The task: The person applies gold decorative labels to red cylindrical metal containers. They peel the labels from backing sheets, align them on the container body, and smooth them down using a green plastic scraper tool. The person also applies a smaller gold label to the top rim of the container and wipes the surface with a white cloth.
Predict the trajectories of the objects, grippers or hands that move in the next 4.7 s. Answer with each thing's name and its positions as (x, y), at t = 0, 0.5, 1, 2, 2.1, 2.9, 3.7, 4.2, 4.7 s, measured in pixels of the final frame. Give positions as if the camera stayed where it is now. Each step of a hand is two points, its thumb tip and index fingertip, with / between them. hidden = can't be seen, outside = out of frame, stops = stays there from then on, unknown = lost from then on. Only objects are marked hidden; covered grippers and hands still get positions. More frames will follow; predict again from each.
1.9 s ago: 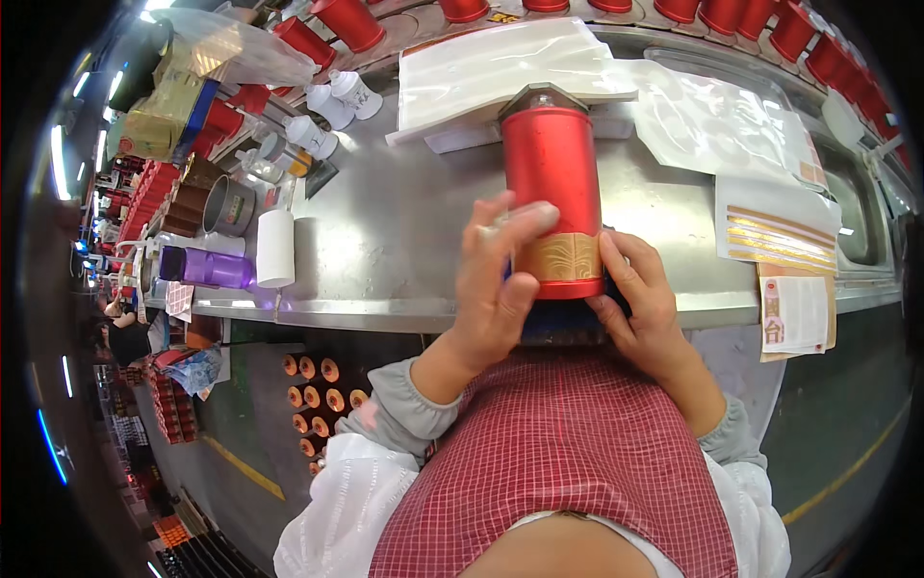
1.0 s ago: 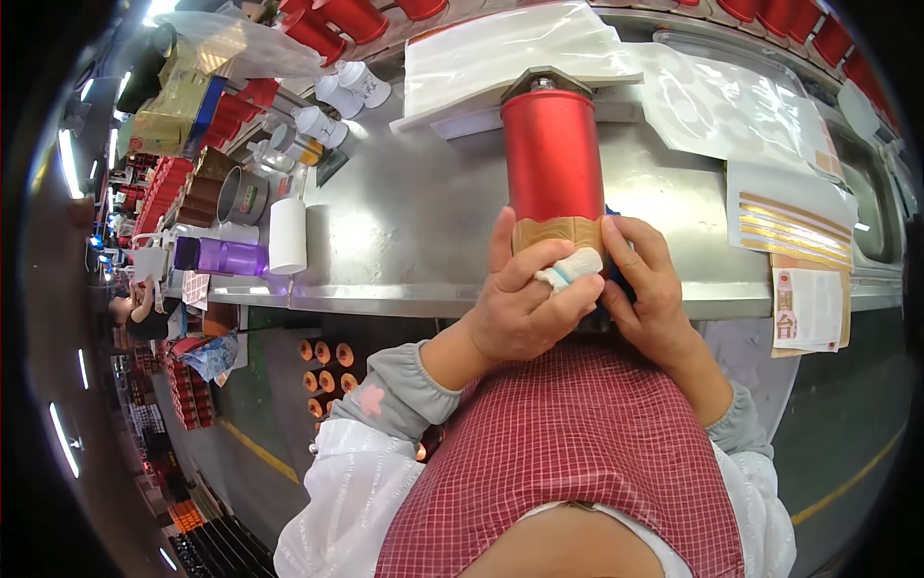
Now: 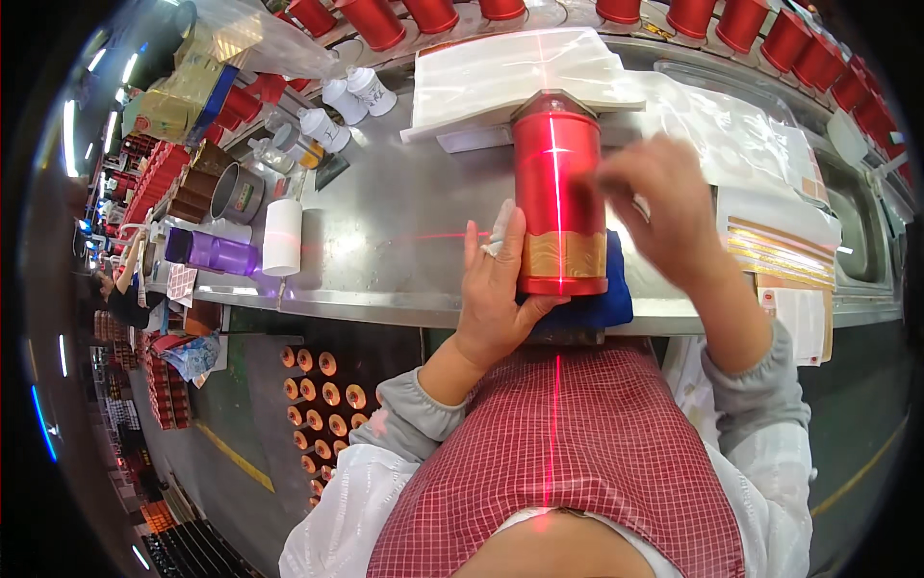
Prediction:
green plastic scraper: (595, 188) (590, 237) hidden hidden hidden hidden hidden hidden (657, 260)
thin gold label strip: hidden hidden hidden (746, 256) (737, 262) (578, 281) (592, 282) stops
left hand: (569, 298)/(514, 208) (559, 296)/(506, 209) (551, 290)/(498, 206) (565, 297)/(506, 208) (566, 298)/(507, 209) (538, 281)/(530, 276) (534, 269)/(524, 245) (547, 274)/(521, 241) (545, 314)/(541, 309)
right hand: (595, 225)/(597, 210) (607, 256)/(613, 241) (792, 266)/(783, 245) (759, 295)/(762, 289) (750, 297)/(754, 291) (622, 295)/(631, 291) (650, 286)/(661, 289) stops

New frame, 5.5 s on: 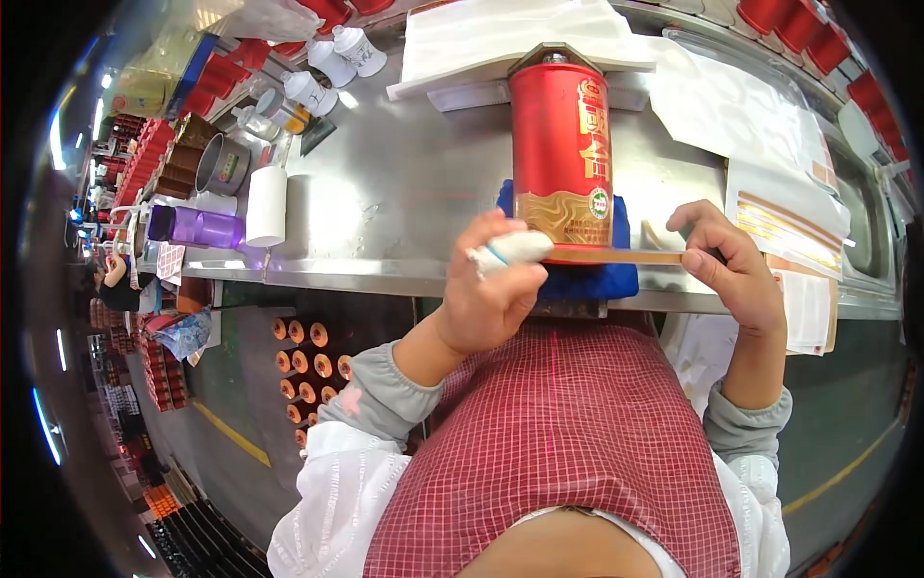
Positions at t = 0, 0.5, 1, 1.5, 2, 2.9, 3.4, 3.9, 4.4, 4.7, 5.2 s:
thin gold label strip: (614, 256) (632, 258) (625, 254) (615, 251) (609, 249) (624, 250) (616, 249) (602, 250) (591, 252) (599, 249) (588, 251)
left hand: (546, 276)/(539, 263) (553, 291)/(566, 295) (543, 284)/(562, 293) (538, 279)/(558, 291) (532, 286)/(546, 293) (548, 272)/(566, 292) (554, 277)/(578, 281) (554, 282)/(567, 286) stops
right hand: (684, 261)/(694, 267) (698, 262)/(705, 270) (692, 260)/(698, 274) (681, 252)/(687, 268) (673, 247)/(678, 261) (683, 247)/(692, 261) (665, 247)/(673, 262) (642, 245)/(652, 255) (625, 250)/(639, 258) (624, 248)/(635, 254) (616, 247)/(627, 252)

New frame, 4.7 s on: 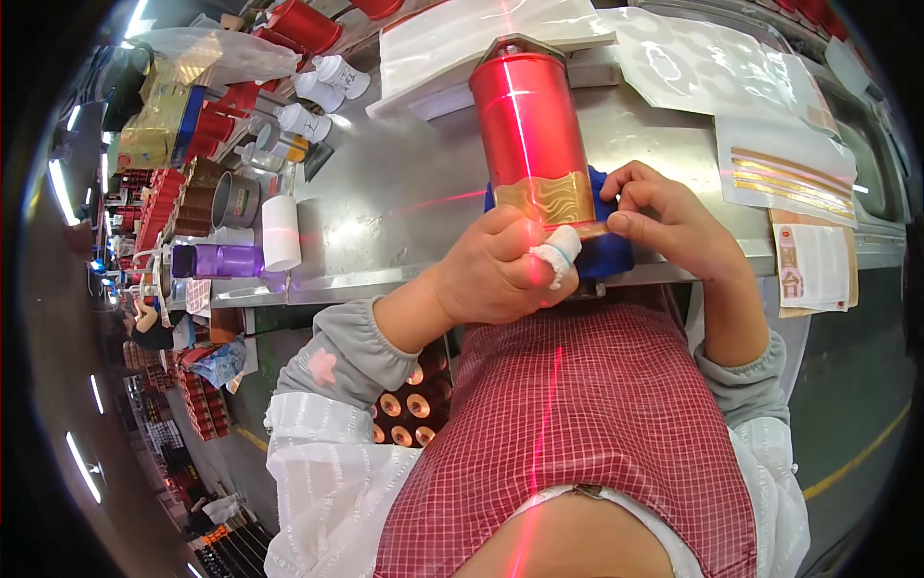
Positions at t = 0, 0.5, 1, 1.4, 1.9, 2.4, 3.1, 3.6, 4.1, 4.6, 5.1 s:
green plastic scraper: hidden hidden hidden hidden hidden hidden hidden hidden (568, 224) (592, 226) (605, 222)
thin gold label strip: (588, 230) (578, 233) (568, 235) (576, 233) (575, 234) (569, 235) (544, 239) (568, 237) (553, 239) (538, 242) (546, 242)
left hand: (551, 263)/(563, 271) (545, 269)/(559, 275) (537, 277)/(550, 279) (543, 266)/(563, 270) (545, 268)/(558, 271) (554, 226)/(508, 178) (566, 230)/(509, 174) (540, 273)/(551, 276) (542, 247)/(516, 173) (557, 240)/(500, 164) (559, 245)/(511, 164)
right hand: (611, 224)/(627, 230) (604, 225)/(618, 228) (597, 226)/(613, 228) (597, 227)/(611, 227) (604, 247)/(620, 234) (583, 250)/(611, 233) (583, 248)/(612, 237) (583, 250)/(611, 238) (595, 212)/(594, 156) (597, 214)/(601, 168) (606, 213)/(607, 171)

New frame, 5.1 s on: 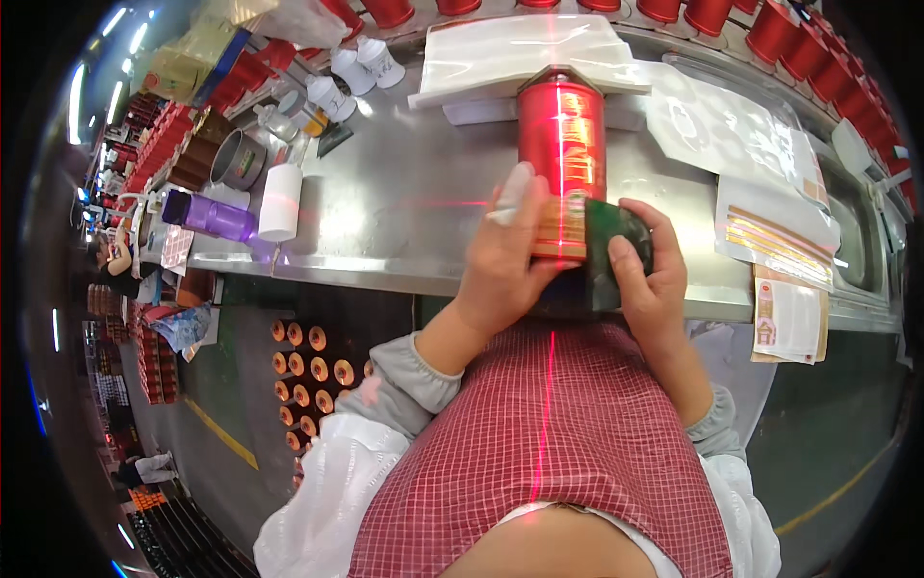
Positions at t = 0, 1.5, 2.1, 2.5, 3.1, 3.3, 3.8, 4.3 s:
green plastic scraper: (614, 249) (606, 256) (693, 248) hidden hidden hidden hidden hidden
left hand: (565, 263)/(543, 179) (551, 264)/(520, 199) (549, 255)/(515, 179) (561, 285)/(542, 213) (682, 151)/(673, 153) (671, 155)/(671, 158) (664, 155)/(670, 157) (665, 155)/(674, 151)
right hand: (617, 240)/(623, 204) (613, 249)/(615, 213) (690, 262)/(687, 222) (690, 172)/(694, 154) (697, 162)/(695, 149) (695, 167)/(688, 154) (688, 158)/(684, 150) (686, 153)/(682, 145)

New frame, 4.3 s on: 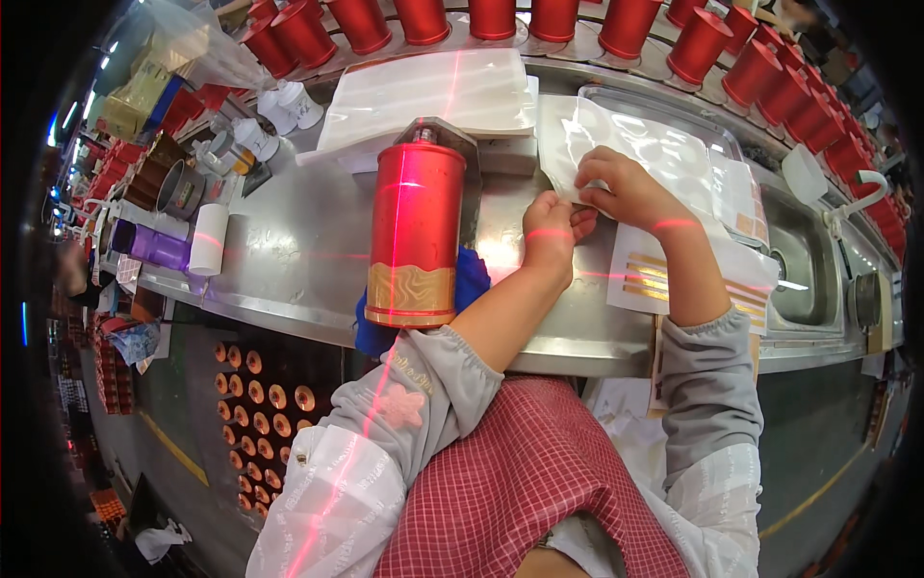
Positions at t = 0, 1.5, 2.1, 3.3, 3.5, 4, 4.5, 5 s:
translucent white cover sheet: (628, 159) (663, 150) (778, 211) hidden hidden hidden hidden hidden
stack of glossy white label sheets: (429, 95) (429, 95) (429, 95) (429, 108) (417, 112) (432, 107) stops
left hand: (565, 199)/(576, 194) (567, 202)/(576, 205) (617, 343)/(625, 323) (357, 179)/(358, 166) (342, 177)/(343, 163) (313, 186)/(337, 181) (364, 315)/(357, 243) (421, 331)/(381, 246)
right hand: (589, 196)/(584, 188) (712, 155)/(728, 156) (815, 263)/(810, 245) (617, 84)/(604, 65) (575, 68)/(568, 60) (588, 73)/(589, 67) (736, 187)/(719, 165) (731, 194)/(724, 179)

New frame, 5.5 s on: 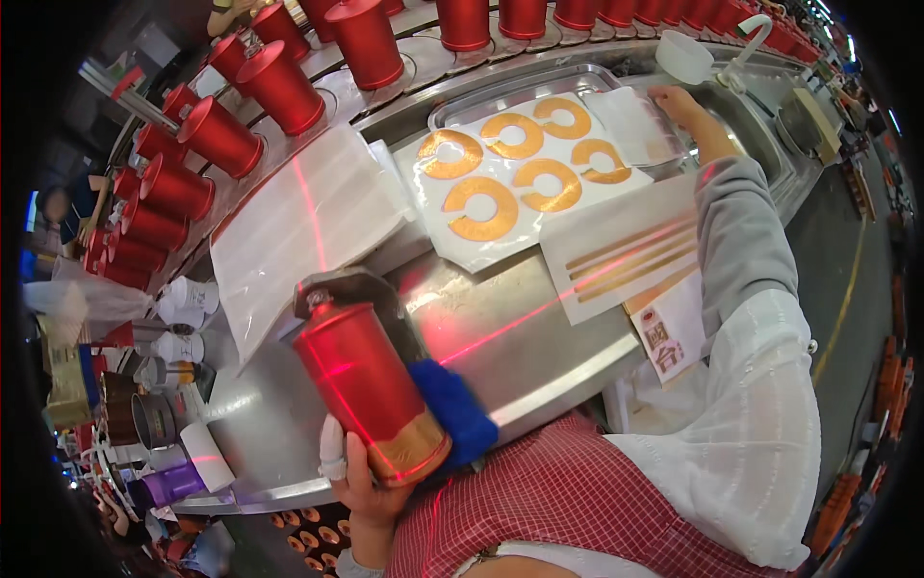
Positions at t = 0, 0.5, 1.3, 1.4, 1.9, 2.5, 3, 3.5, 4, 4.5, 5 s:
green plastic scraper: hidden hidden hidden hidden hidden (423, 333) (412, 332) (408, 338) (405, 342) stops
thin gold label strip: (419, 468) (418, 479) (439, 474) (438, 472) (429, 474) (420, 473) (416, 472) (409, 476) stops
small square gold label: hidden hidden hidden hidden (391, 376) (383, 362) (378, 363) (374, 371) stops
left hand: (420, 459)/(347, 431) (412, 465)/(343, 450) (454, 460)/(362, 406) (452, 459)/(358, 404) (455, 462)/(347, 398) (354, 372)/(313, 321) (355, 371)/(315, 318) (349, 388)/(310, 321) (352, 386)/(311, 321) unknown
right hand: (653, 98)/(641, 89) (635, 92)/(638, 92) (559, 59)/(565, 51) (529, 75)/(537, 67) (396, 374)/(402, 356) (385, 346)/(400, 325) (383, 357)/(402, 323) (381, 369)/(397, 327) stops

